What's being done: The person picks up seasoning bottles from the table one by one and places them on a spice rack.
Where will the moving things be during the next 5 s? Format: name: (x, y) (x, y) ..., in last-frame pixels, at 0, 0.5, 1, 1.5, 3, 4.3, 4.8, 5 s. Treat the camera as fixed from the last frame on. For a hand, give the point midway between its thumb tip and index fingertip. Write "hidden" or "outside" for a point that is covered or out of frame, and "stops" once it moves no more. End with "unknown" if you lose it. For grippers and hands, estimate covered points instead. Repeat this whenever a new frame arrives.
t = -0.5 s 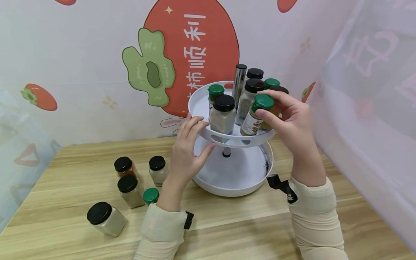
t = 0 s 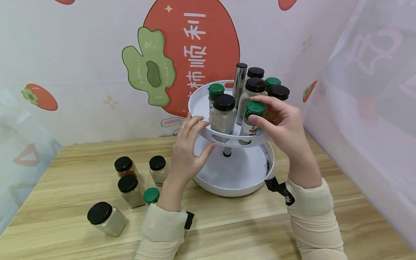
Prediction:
right hand: (250, 108) (249, 110) (261, 111) (301, 109) (269, 151) (267, 155) stops

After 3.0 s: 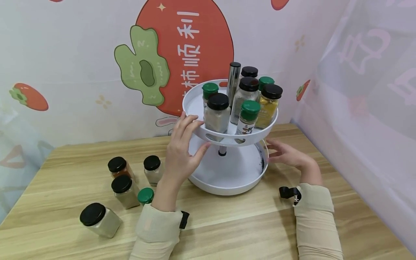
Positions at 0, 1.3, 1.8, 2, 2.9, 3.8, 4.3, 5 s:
left hand: (204, 133) (202, 133) (199, 134) (195, 135) (108, 168) (93, 208) (95, 212) (97, 212)

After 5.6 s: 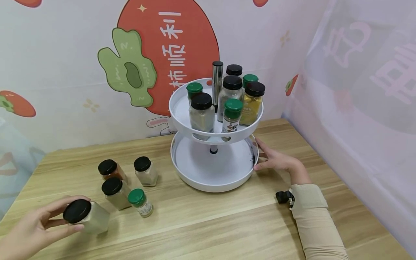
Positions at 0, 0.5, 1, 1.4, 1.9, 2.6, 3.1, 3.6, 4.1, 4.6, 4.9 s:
black-lidded jar of cream powder: (88, 217) (86, 212) (104, 201) (128, 192) (157, 181) (187, 170) (205, 167) (219, 167) (227, 169) stops
left hand: (81, 212) (77, 207) (94, 198) (120, 192) (154, 185) (188, 172) (205, 167) (219, 167) (227, 168) stops

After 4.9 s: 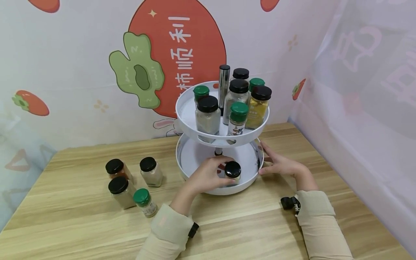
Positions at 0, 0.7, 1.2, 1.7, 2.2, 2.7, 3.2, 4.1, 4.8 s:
left hand: (232, 173) (232, 172) (232, 171) (223, 170) (200, 172) (175, 176) (158, 180) (146, 194) (144, 200)

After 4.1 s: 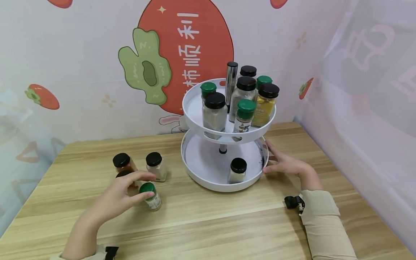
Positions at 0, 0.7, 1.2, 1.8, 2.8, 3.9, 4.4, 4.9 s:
small green-capped spice bottle: (151, 196) (152, 197) (151, 197) (155, 192) (180, 173) (210, 168) (217, 171) (219, 173)
left hand: (152, 188) (150, 194) (149, 195) (152, 190) (175, 172) (208, 167) (216, 172) (219, 174)

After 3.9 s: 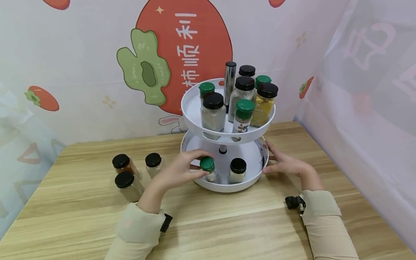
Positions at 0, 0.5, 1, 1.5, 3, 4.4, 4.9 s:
small green-capped spice bottle: (209, 168) (216, 172) (219, 173) stops
left hand: (207, 167) (216, 172) (218, 174) (220, 173) (181, 168) (121, 174) (122, 178)

